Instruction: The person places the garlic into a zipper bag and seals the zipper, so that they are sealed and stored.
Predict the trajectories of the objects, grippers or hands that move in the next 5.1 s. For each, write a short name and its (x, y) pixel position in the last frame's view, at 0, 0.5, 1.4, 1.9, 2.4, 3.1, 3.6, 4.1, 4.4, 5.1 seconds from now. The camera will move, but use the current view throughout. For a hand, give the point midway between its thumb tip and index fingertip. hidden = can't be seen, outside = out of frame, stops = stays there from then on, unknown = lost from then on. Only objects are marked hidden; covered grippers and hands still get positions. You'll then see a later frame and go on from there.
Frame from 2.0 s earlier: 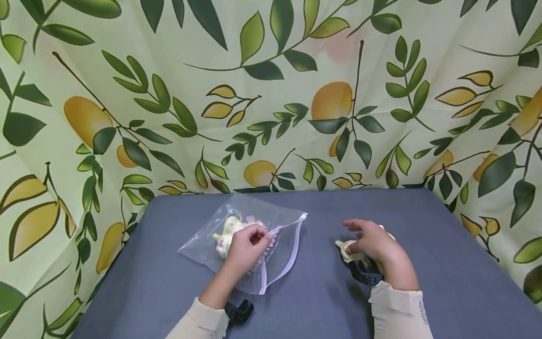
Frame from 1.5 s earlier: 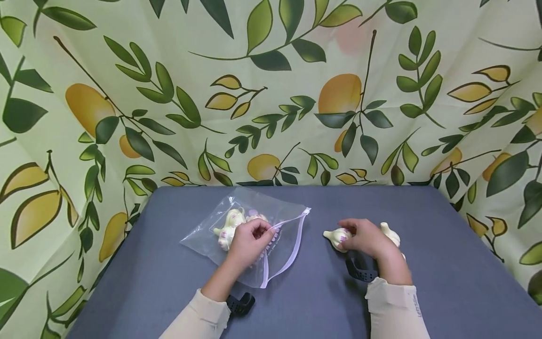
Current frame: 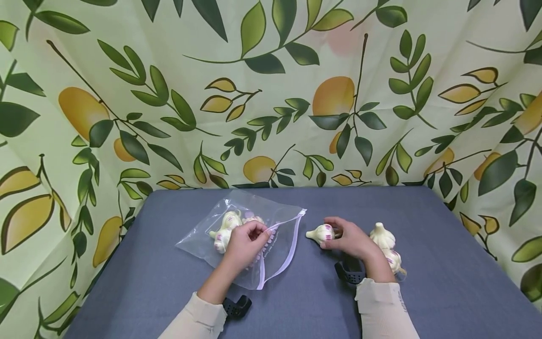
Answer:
purple-streaked garlic bulb: (324, 234) (323, 234) (322, 231) (322, 227) (308, 230) (279, 241) (277, 240) (275, 235) (274, 234) (273, 242)
right hand: (327, 234) (326, 236) (326, 234) (326, 230) (313, 232) (278, 247) (276, 246) (275, 238) (274, 238) (276, 247)

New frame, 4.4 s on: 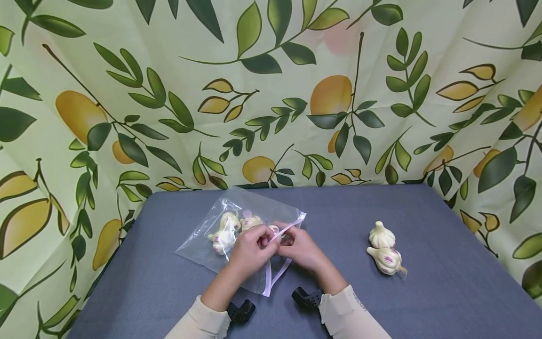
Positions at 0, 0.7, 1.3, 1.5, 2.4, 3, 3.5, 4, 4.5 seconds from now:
right hand: (274, 238) (276, 247) (279, 247) (278, 246) (267, 258) (270, 251) (318, 223) (374, 208) (367, 221)

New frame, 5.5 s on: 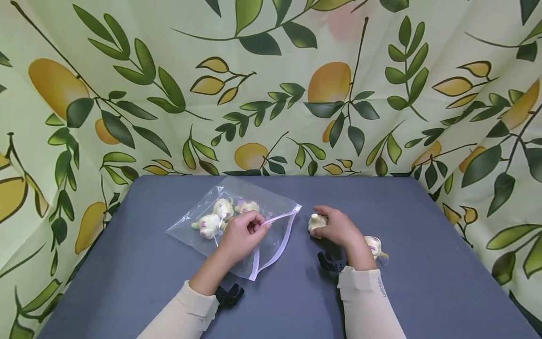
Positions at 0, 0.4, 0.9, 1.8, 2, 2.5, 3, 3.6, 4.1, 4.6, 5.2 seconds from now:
white garlic bulb: (318, 224) (314, 225) (311, 227) (310, 228) (310, 227) (309, 227) (310, 230) (311, 229) (308, 225) (298, 224) (287, 228)
right hand: (317, 221) (312, 224) (312, 227) (308, 230) (307, 229) (306, 229) (312, 231) (311, 229) (308, 227) (297, 229) (288, 231)

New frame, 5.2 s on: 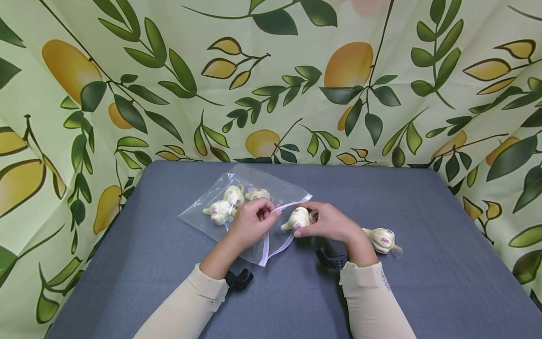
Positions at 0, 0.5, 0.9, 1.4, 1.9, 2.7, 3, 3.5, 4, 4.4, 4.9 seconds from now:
white garlic bulb: (299, 219) (295, 222) (283, 226) (277, 228) (279, 221) hidden hidden hidden (229, 221) stops
right hand: (299, 222) (294, 227) (282, 233) (279, 235) (277, 228) (278, 224) (279, 224) (265, 228) (258, 226) (261, 233) (281, 231)

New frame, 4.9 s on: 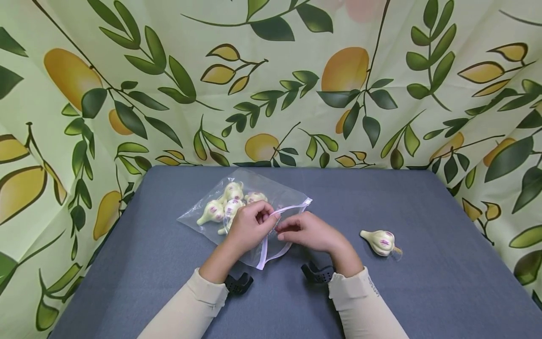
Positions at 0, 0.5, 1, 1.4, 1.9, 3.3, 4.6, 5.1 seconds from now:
purple-streaked garlic bulb: (382, 243) (382, 243) (379, 243) (371, 244) (368, 240) (347, 233) (339, 219) (340, 217)
right hand: (281, 234) (353, 207) (378, 221) (370, 226) (368, 224) (351, 226) (341, 218) (342, 217)

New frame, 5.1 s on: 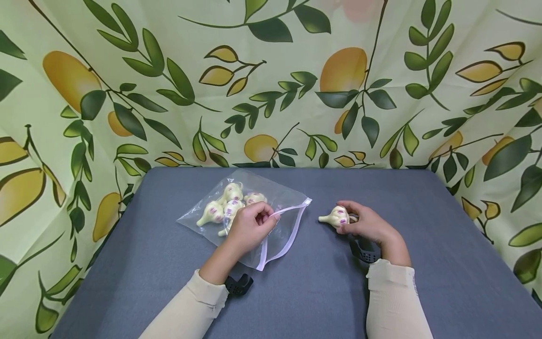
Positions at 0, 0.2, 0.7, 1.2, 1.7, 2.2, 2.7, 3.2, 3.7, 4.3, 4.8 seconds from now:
purple-streaked garlic bulb: (339, 218) (338, 216) (333, 215) (325, 215) (315, 217) (298, 225) (276, 224) (277, 224) hidden hidden hidden
right hand: (342, 217) (341, 216) (336, 218) (329, 217) (317, 220) (300, 228) (275, 227) (275, 226) (273, 226) (268, 229) (266, 232)

